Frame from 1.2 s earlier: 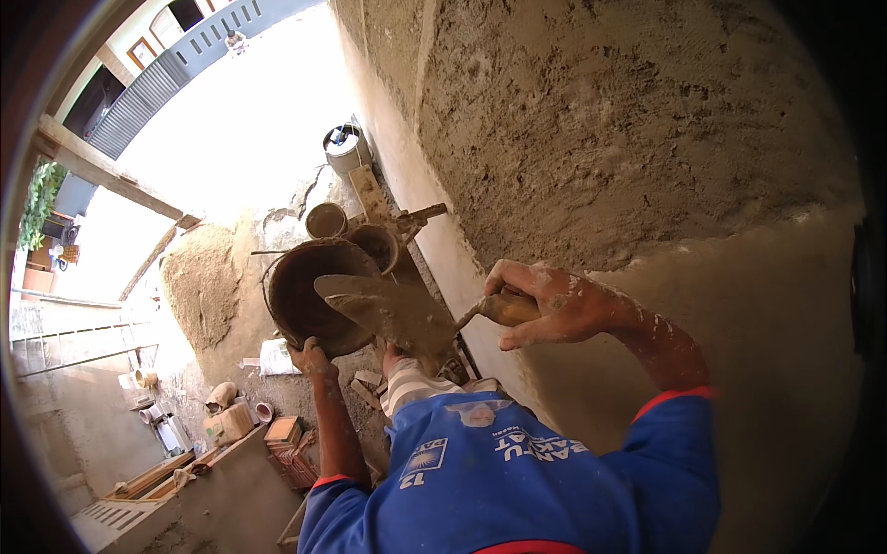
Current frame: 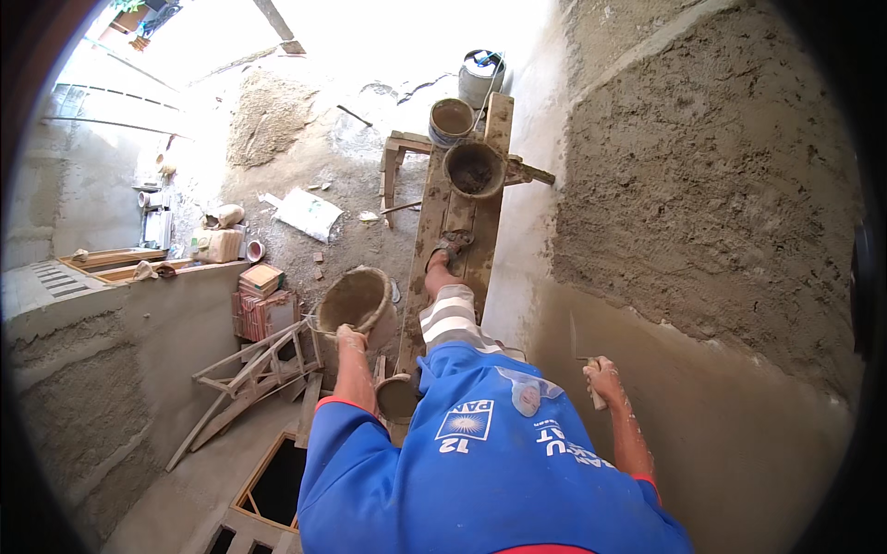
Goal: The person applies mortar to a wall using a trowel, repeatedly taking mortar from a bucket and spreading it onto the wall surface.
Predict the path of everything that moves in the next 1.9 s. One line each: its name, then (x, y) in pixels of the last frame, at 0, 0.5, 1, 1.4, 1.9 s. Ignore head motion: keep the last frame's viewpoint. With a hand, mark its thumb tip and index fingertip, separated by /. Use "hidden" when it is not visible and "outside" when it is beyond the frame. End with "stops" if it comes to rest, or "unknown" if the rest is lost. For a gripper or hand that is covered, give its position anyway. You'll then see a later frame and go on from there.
mortar-stained black bucket: (355, 305) (341, 211) (415, 193) hidden hidden
steel trowel with wooden handle: (582, 360) (570, 359) (527, 399) (505, 233) (451, 135)
left hand: (352, 321)/(353, 322) (329, 258)/(317, 253) (402, 238)/(396, 225) (384, 226)/(378, 217) (316, 315)/(302, 311)
right hand: (588, 370)/(593, 366) (573, 379)/(577, 377) (525, 411)/(528, 412) (515, 255)/(512, 261) (456, 148)/(453, 153)

